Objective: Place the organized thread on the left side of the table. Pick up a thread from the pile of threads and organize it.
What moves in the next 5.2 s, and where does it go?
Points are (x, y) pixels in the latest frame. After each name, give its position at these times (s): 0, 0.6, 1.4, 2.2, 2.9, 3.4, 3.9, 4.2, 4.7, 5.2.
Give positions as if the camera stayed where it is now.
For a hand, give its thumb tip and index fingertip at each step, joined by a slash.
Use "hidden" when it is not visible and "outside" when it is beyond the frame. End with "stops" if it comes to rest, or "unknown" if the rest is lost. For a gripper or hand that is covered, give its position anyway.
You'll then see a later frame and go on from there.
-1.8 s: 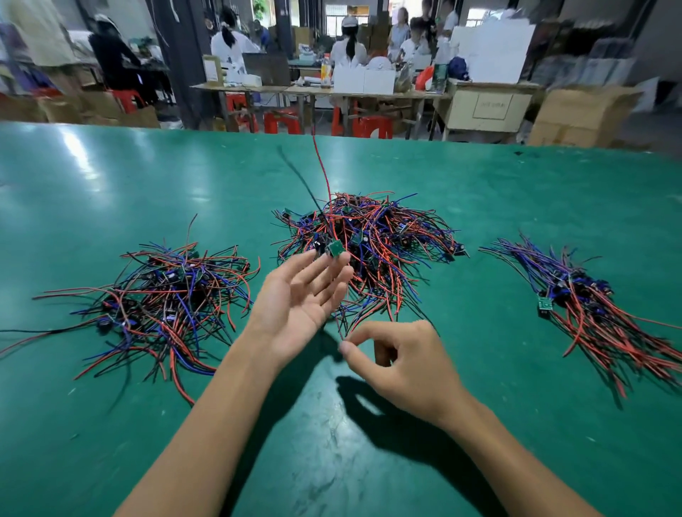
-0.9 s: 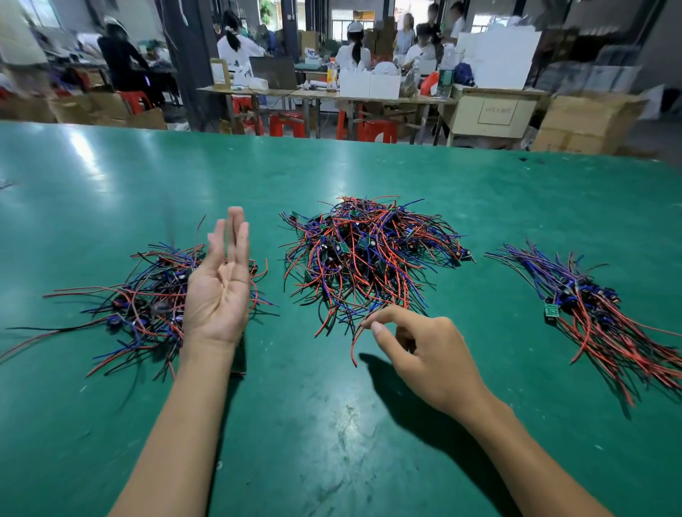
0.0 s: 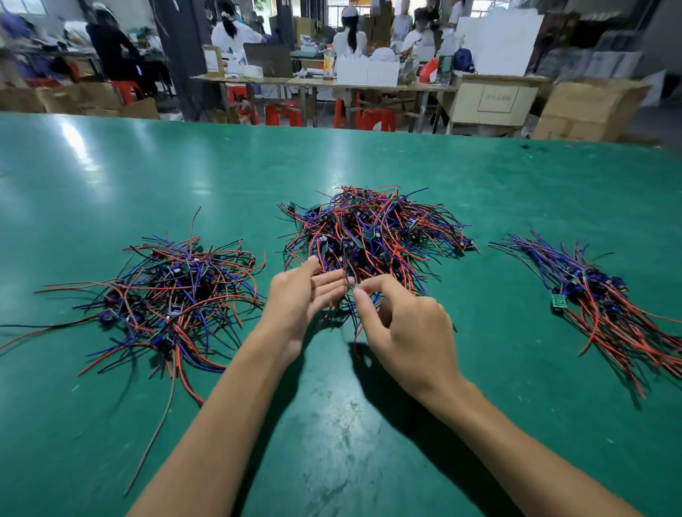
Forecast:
small circuit board with wires: (350, 281) (341, 269) (395, 285) (405, 311) (409, 301) (391, 312) (157, 238) hidden hidden hidden
loose red wire: (361, 333) (361, 333) (361, 333) (361, 333) (361, 333) (361, 333) (359, 381) (362, 352) (384, 316) (240, 235)
left hand: (316, 256)/(327, 265) (338, 261)/(355, 261) (358, 258)/(372, 268) (386, 270)/(400, 289) (396, 325)/(400, 296) (395, 300)/(402, 314) (165, 239)/(157, 245) (213, 249)/(169, 241) (380, 312)/(385, 313) (222, 236)/(222, 229)
right hand: (358, 293)/(362, 290) (347, 335)/(345, 343) (420, 263)/(406, 262) (409, 275)/(406, 297) (423, 264)/(419, 274) (408, 274)/(388, 280) (348, 354)/(373, 354) (365, 344)/(374, 347) (386, 313)/(392, 322) (402, 295)/(401, 293)

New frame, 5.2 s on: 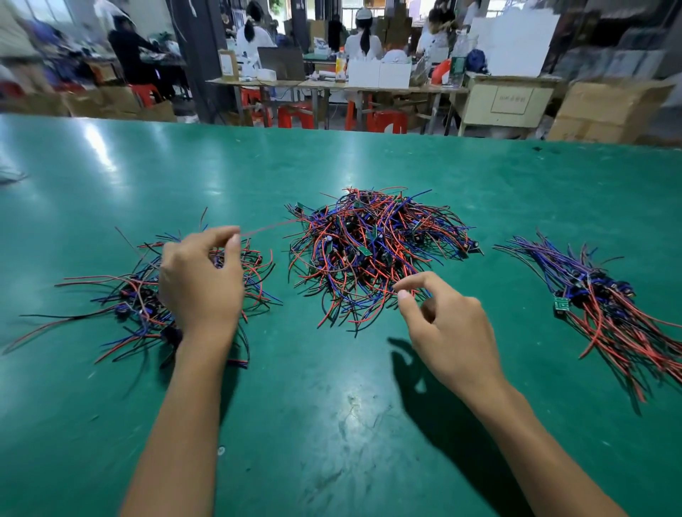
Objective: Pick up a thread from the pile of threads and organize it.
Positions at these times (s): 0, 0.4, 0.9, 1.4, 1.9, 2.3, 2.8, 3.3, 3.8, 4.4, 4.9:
small circuit board with wires: hidden hidden hidden (425, 228) (431, 228) (434, 244) (405, 284) (405, 288) (402, 279) (370, 254) hidden
left hand: (230, 234)/(231, 228) (260, 254)/(271, 246) (349, 282)/(323, 256) (389, 310)/(371, 274) (362, 275)/(363, 286) (369, 276)/(371, 272) (400, 284)/(407, 273) (401, 295)/(404, 280) (389, 272)/(394, 274) (356, 247)/(363, 242) (221, 261)/(207, 243)
right hand: (400, 293)/(400, 291) (406, 306)/(422, 285) (425, 297)/(429, 299) (435, 234)/(429, 215) (434, 216)/(424, 232) (444, 243)/(430, 257) (402, 294)/(387, 292) (407, 291)/(409, 289) (430, 271)/(410, 276) (400, 290)/(400, 272) (403, 294)/(401, 274)

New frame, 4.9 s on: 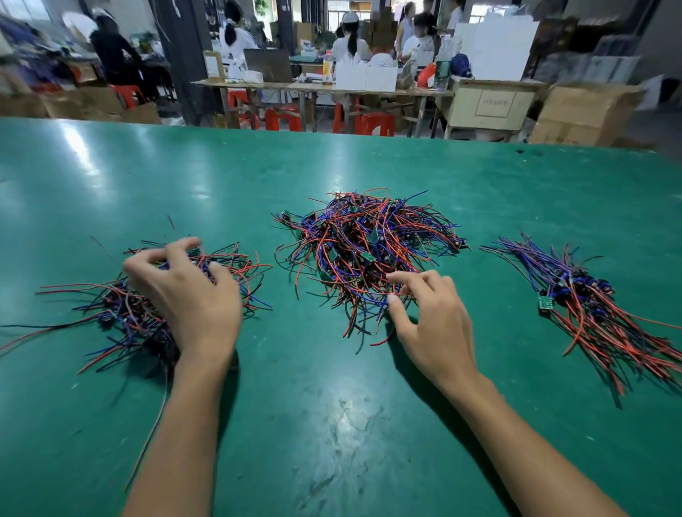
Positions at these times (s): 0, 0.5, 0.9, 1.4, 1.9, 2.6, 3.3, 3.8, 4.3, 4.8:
small circuit board with wires: hidden hidden hidden hidden (368, 264) (391, 308) (398, 289) (379, 286) (378, 287) (372, 287)
left hand: (209, 267)/(194, 248) (328, 292)/(335, 286) (329, 292)/(337, 285) (336, 295)/(346, 288) (340, 290)/(344, 271) (405, 320)/(395, 316) (399, 298)/(387, 286) (386, 291)/(372, 282) (381, 291)/(367, 282) (368, 293)/(360, 283)
right hand: (392, 296)/(390, 277) (385, 281)/(391, 283) (377, 279)/(380, 275) (394, 273)/(392, 277) (472, 253)/(458, 255) (510, 252)/(490, 254) (451, 281)/(412, 278) (402, 290)/(393, 281) (398, 283)/(392, 282) (384, 275)/(383, 296)

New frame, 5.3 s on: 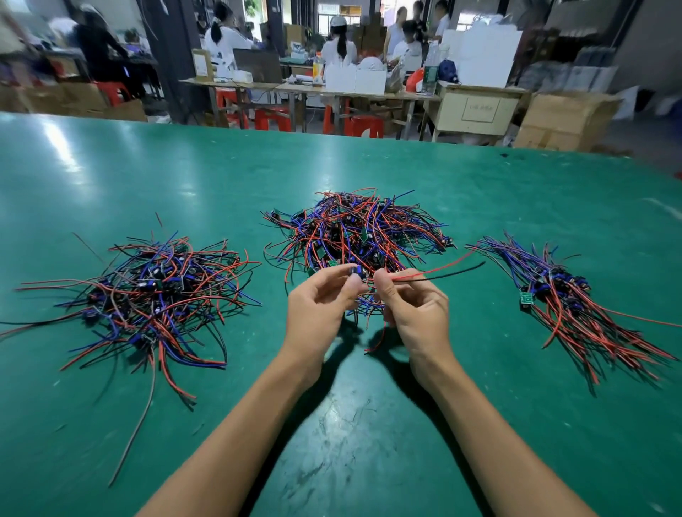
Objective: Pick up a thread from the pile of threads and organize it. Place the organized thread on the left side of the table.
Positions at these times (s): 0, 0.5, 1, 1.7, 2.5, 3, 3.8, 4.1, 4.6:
small circuit board with wires: (358, 274) (348, 265) (347, 264) hidden hidden hidden hidden hidden hidden
small circuit board with wires: hidden hidden hidden hidden (360, 300) (384, 283) (351, 272) (333, 263) (174, 256)
left hand: (361, 278)/(357, 268) (346, 264)/(356, 262) (340, 272)/(365, 261) (232, 266)/(229, 249) (373, 309)/(377, 284) (377, 296)/(371, 284) (338, 265)/(353, 277) (337, 264)/(346, 268) (184, 251)/(160, 245)
right hand: (380, 271)/(378, 283) (390, 264)/(386, 279) (389, 263)/(386, 281) (368, 284)/(367, 285) (410, 255)/(406, 255) (424, 251)/(415, 249) (373, 283)/(380, 277) (352, 317)/(330, 290) (341, 322)/(326, 284)

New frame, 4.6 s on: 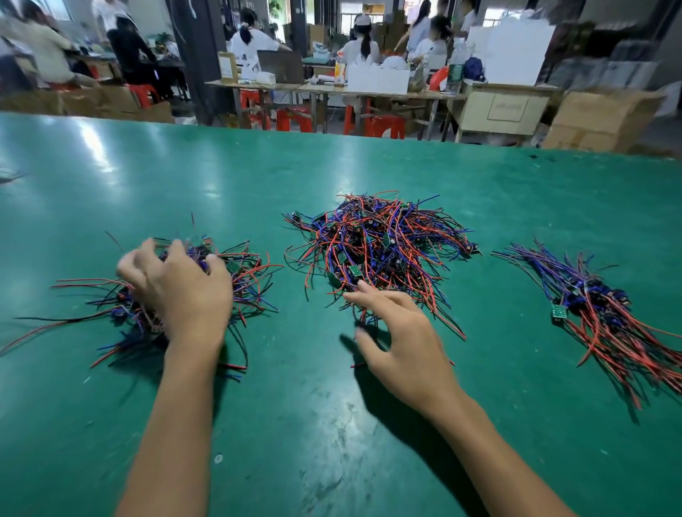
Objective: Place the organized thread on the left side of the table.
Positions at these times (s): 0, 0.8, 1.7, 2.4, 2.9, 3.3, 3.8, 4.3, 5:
loose red wire: (396, 354) (396, 354) (396, 354) (396, 354) (396, 354) (396, 354) (406, 340) (399, 322) (389, 293)
small circuit board with wires: (337, 286) (338, 282) (380, 282) (374, 288) (296, 231) hidden hidden hidden hidden
left hand: (207, 254)/(184, 248) (319, 285)/(331, 277) (383, 292)/(381, 272) (381, 298)/(377, 279) (302, 241)/(296, 227) (231, 238)/(245, 230) (370, 314)/(358, 308) (374, 309)/(363, 313) (375, 296)/(387, 290)
right hand: (361, 331)/(346, 291) (345, 277)/(352, 282) (384, 294)/(374, 289) (395, 280)/(378, 278) (402, 282)/(391, 284) (446, 299)/(443, 294) (407, 330)/(414, 338) (390, 319)/(382, 291) (398, 296)/(388, 301)

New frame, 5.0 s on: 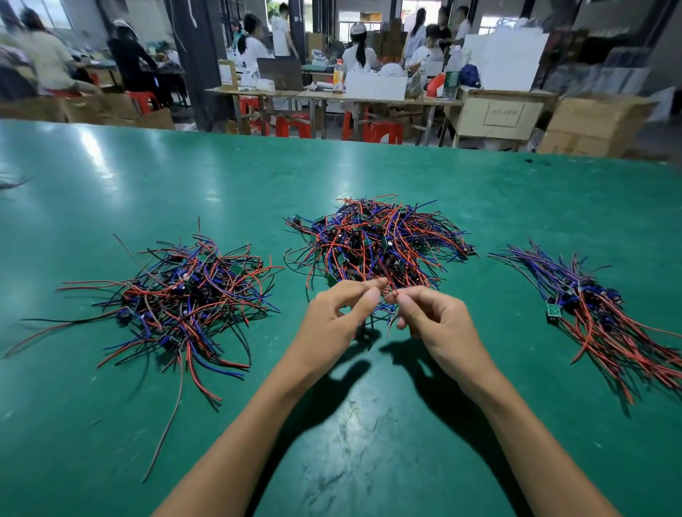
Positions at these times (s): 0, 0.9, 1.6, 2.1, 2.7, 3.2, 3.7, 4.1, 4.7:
small circuit board with wires: hidden hidden (383, 300) (352, 285) (380, 299) (219, 240) (226, 295) stops
left hand: (375, 295)/(386, 290) (334, 275)/(337, 262) (355, 296)/(369, 290) (347, 282)/(352, 283) (369, 295)/(381, 299) (241, 234)/(259, 222) (360, 303)/(266, 216) (342, 298)/(347, 299) (340, 296)/(346, 303)
right hand: (397, 295)/(388, 300) (428, 290)/(428, 292) (418, 298)/(414, 298) (347, 345)/(347, 346) (408, 276)/(395, 278) (385, 301)/(383, 289) (376, 314)/(379, 296) (377, 315)/(380, 314) (365, 317)/(374, 319)

